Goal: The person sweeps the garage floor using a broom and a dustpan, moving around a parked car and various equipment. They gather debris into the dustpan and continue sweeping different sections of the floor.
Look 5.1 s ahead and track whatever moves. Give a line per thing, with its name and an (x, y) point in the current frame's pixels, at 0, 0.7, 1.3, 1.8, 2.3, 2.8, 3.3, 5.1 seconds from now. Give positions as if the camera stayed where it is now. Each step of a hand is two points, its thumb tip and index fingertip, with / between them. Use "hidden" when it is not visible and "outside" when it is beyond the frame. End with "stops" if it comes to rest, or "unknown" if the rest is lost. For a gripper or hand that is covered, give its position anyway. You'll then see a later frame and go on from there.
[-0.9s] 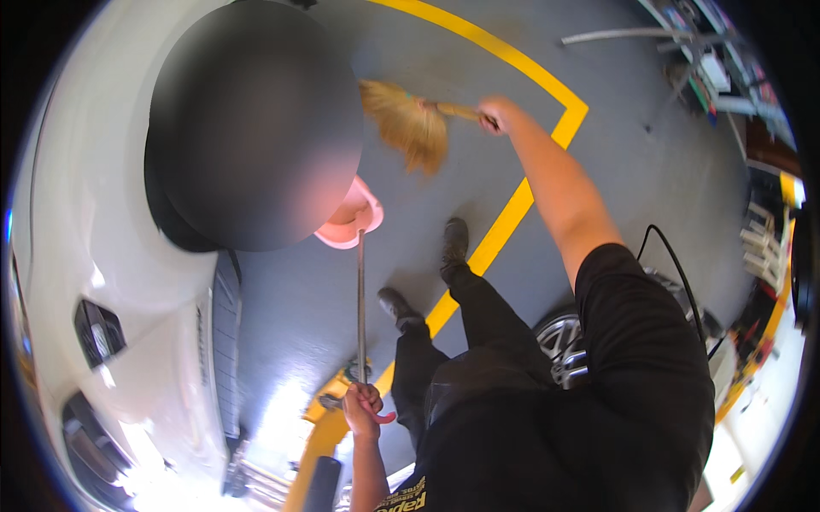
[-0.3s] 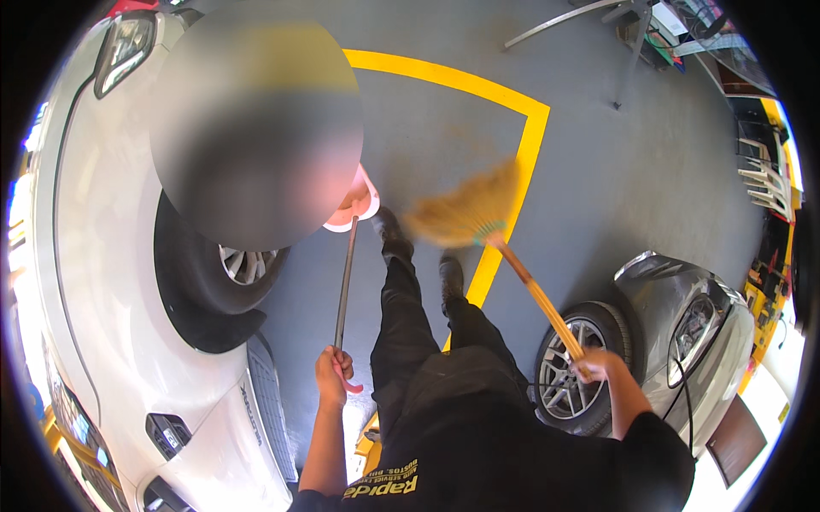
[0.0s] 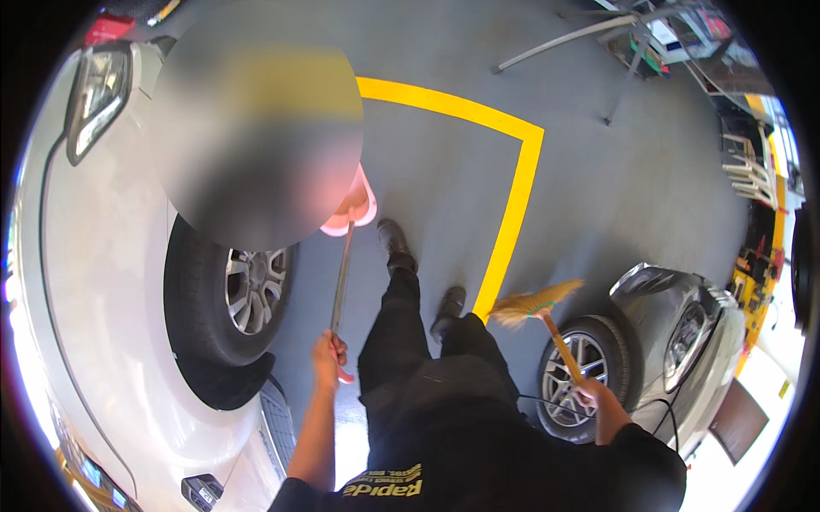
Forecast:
straw broom with yellow handle: (548, 323) (343, 86) (457, 15) (400, 23) (259, 3) outside outside outside
pink long-handled dustpan: (350, 211) (312, 133) (303, 64) (281, 4) outside outside outside outside
left hand: (328, 330)/(336, 344) (268, 283)/(278, 302) (280, 169)/(290, 185) (254, 70)/(260, 79) outside/(231, 1) outside outside outside
right hand: (572, 393)/(574, 391) (365, 142)/(368, 140) (578, 58)/(581, 56) (447, 35)/(455, 40) (303, 13)/(307, 13) outside outside outside

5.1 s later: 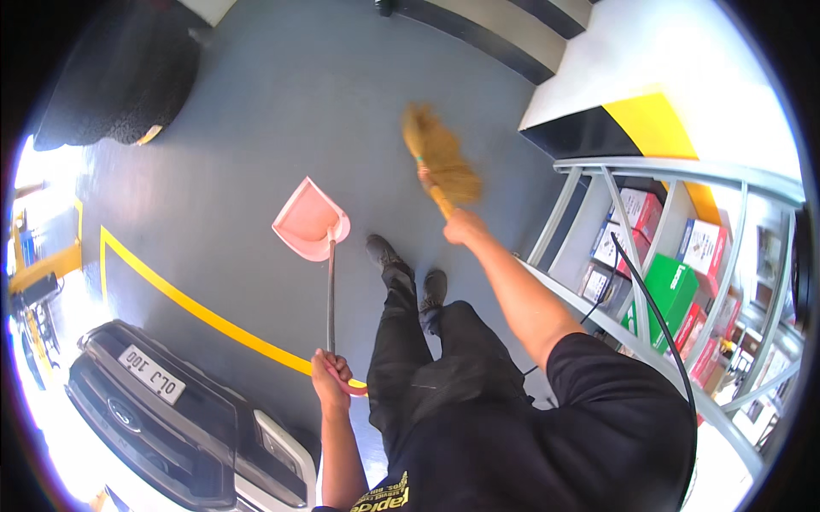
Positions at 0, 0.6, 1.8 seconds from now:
straw broom with yellow handle: (432, 180) (387, 95) outside
pink long-handled dustpan: (316, 227) (254, 186) (152, 174)
left hand: (319, 353)/(331, 365) (266, 317)/(282, 329) (158, 262)/(170, 276)
right hand: (459, 227)/(462, 223) (505, 119)/(499, 108) outside

